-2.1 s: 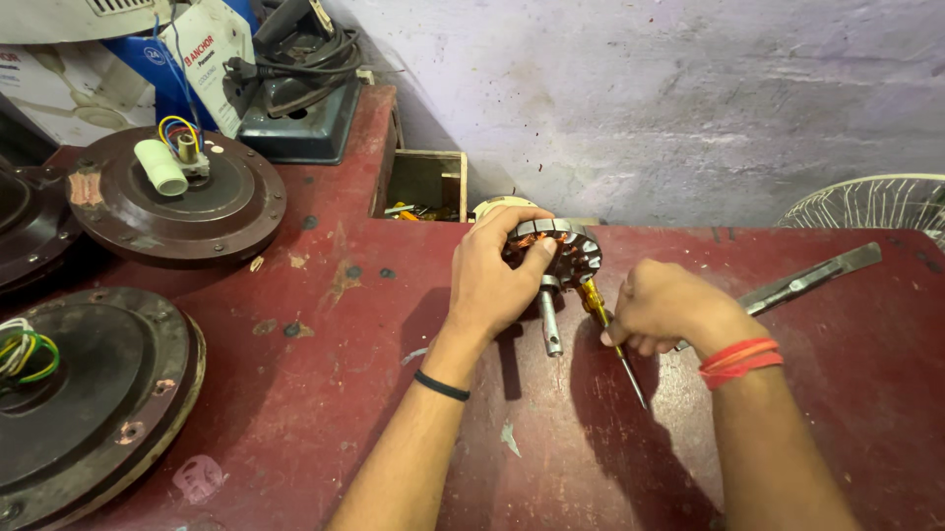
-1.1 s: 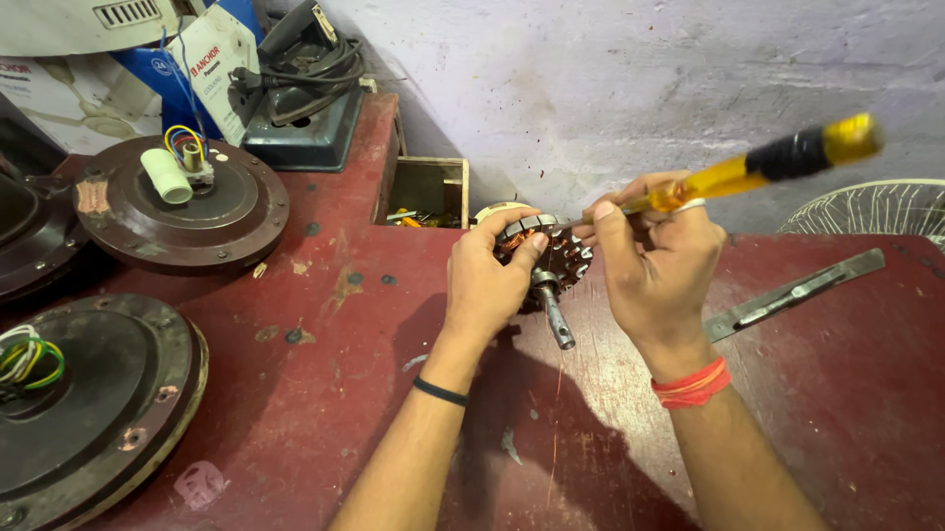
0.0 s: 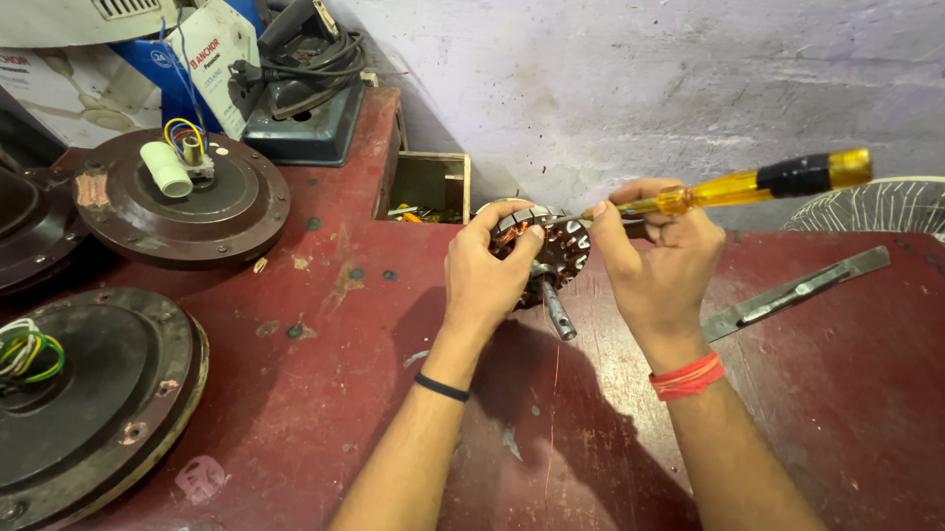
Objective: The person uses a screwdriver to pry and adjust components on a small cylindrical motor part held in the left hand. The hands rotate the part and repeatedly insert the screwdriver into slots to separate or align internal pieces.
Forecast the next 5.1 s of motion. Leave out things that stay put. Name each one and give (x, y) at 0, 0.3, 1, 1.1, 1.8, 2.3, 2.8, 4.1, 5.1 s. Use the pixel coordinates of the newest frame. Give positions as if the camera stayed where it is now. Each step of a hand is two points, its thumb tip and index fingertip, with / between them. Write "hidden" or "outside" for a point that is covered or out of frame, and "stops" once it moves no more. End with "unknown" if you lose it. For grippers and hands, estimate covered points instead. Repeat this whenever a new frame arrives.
yellow-handled screwdriver with black tape: (719, 192) (645, 222) (726, 249) (710, 258) (646, 315) (651, 318) (631, 328) (627, 313) (716, 268)
right hand: (609, 204)/(616, 200) (570, 215)/(580, 212) (619, 222)/(632, 219) (608, 225)/(624, 224) (560, 248)/(558, 233) (557, 245)/(551, 231) (553, 249)/(548, 239) (559, 236)/(553, 222) (600, 223)/(585, 225)

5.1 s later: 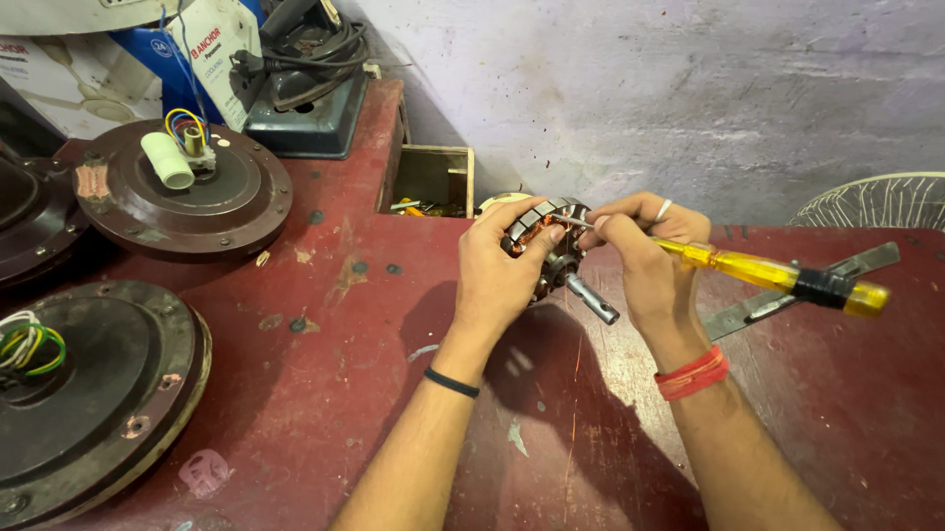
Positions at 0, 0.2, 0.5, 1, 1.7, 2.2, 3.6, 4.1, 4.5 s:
yellow-handled screwdriver with black tape: (727, 263) (717, 267) (713, 277) (707, 284) (676, 299) (686, 295) (655, 314) (667, 332) (657, 331)
left hand: (558, 230)/(542, 200) (555, 227)/(541, 197) (555, 220)/(540, 196) (542, 220)/(533, 197) (540, 219)/(532, 195) (545, 222)/(537, 195) (549, 223)/(541, 195) (541, 223)/(532, 201) (543, 212)/(529, 204)
right hand: (608, 216)/(593, 218) (603, 226)/(586, 224) (597, 230)/(581, 229) (587, 229)/(576, 223) (571, 234)/(565, 225) (582, 229)/(570, 229) (566, 224)/(564, 220) (582, 230)/(579, 225) (579, 232)/(573, 227)

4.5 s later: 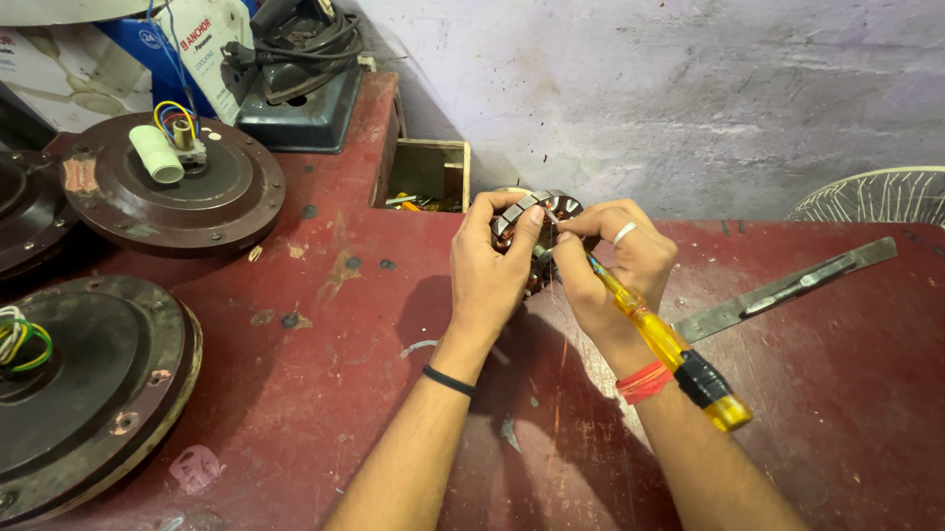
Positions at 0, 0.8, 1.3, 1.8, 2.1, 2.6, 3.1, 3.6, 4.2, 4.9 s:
fan motor stator with shaft and copper windings: (537, 229) (537, 232) (550, 240) (554, 226) (554, 268) (566, 286) (581, 269) (565, 261) (569, 266) (555, 274)
yellow-handled screwdriver with black tape: (651, 329) hidden (733, 248) (686, 111) (668, 100) (654, 148) (774, 208) hidden hidden hidden
left hand: (537, 209)/(523, 201) (539, 220)/(529, 201) (539, 223)/(543, 206) (527, 225)/(534, 203) (539, 252)/(535, 243) (538, 287)/(534, 259) (553, 292)/(525, 229) (548, 310)/(508, 235) (526, 342)/(538, 268) (525, 367)/(554, 287)
right hand: (572, 230)/(567, 224) (571, 237)/(570, 234) (662, 235)/(659, 222) (642, 222)/(652, 222) (621, 224)/(626, 222) (605, 248)/(602, 248) (651, 305)/(666, 286) (597, 302)/(606, 247) (560, 296)/(575, 287) (585, 275)/(589, 263)

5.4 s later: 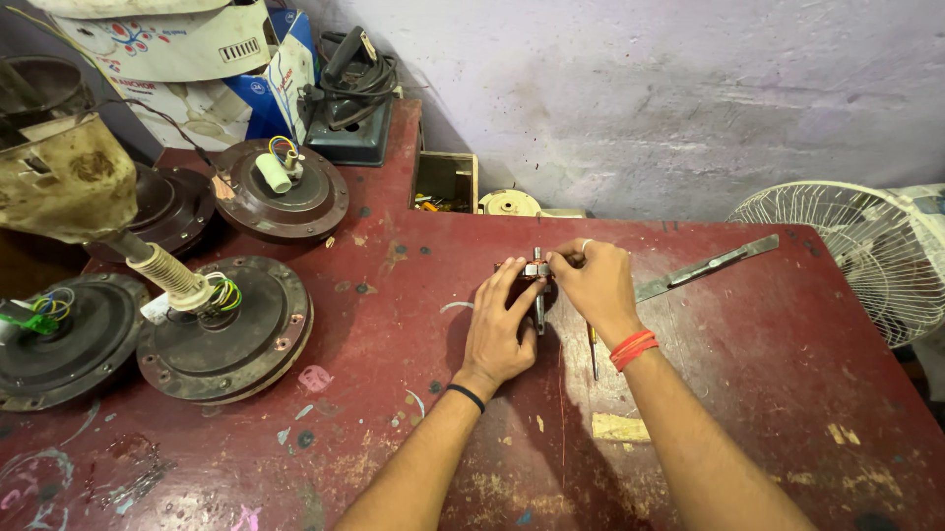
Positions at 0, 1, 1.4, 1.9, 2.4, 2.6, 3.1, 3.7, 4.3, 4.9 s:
left hand: (523, 328)/(540, 278) (526, 313)/(528, 261) (528, 316)/(536, 264) (528, 314)/(529, 263) (528, 307)/(525, 263) (532, 302)/(525, 263) (531, 294)/(522, 265) (531, 289)/(525, 265) (528, 292)/(527, 264) (524, 319)/(554, 291)
right hand: (554, 253)/(558, 254) (550, 276)/(558, 271) (556, 282)/(556, 277) (553, 279)/(556, 274) (543, 296)/(550, 287) (551, 294)/(555, 286) (547, 298)/(552, 290) (550, 355)/(548, 345) (553, 290)/(553, 288) (551, 370)/(549, 367)

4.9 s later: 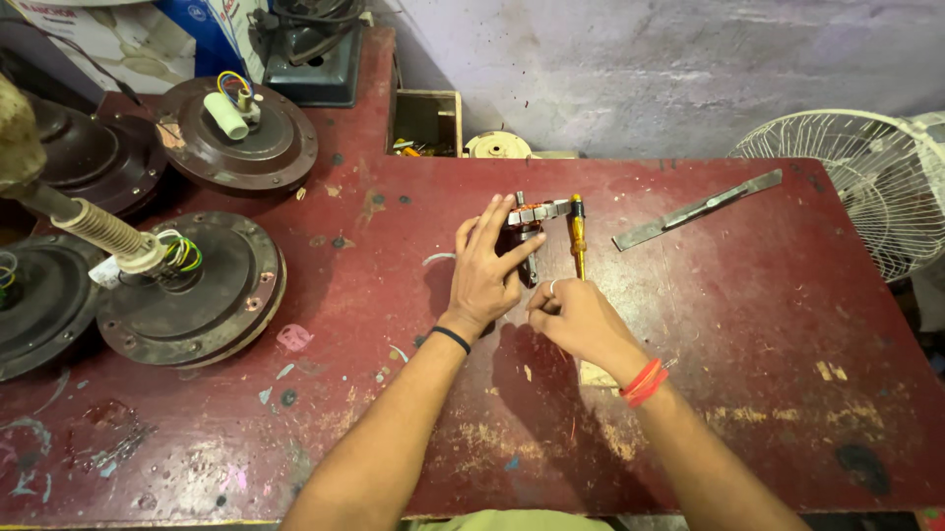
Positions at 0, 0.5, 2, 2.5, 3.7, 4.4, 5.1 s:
left hand: (510, 265)/(541, 235) (502, 260)/(514, 207) (517, 251)/(511, 203) (520, 236)/(510, 205) (520, 234)/(511, 207) (516, 232)/(511, 207) (519, 250)/(530, 214)
right hand: (538, 316)/(536, 313) (548, 241)/(551, 240) (535, 237)/(541, 229) (537, 245)/(539, 235) (540, 294)/(538, 284) (530, 228)/(525, 202) (546, 245)/(561, 230)

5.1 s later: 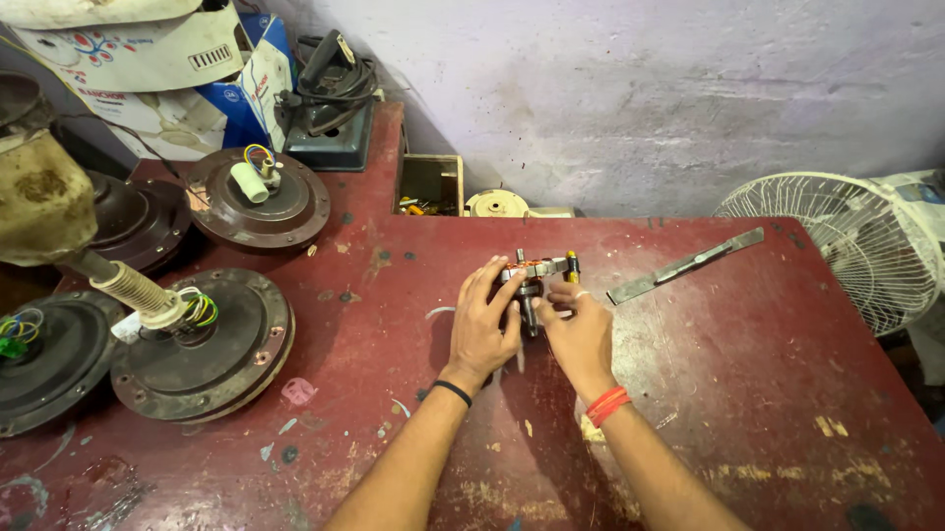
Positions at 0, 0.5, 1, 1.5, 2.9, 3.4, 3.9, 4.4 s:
left hand: (513, 305)/(522, 272) (517, 322)/(537, 293) (511, 321)/(520, 280) (515, 322)/(525, 281) (517, 294)/(506, 263) stops
right hand: (540, 299)/(553, 285) (534, 337)/(533, 329) (535, 272)/(539, 265) (527, 253)/(534, 252) (536, 293)/(536, 296) (531, 298)/(533, 306) (524, 296)/(527, 310) (532, 381)/(533, 389)

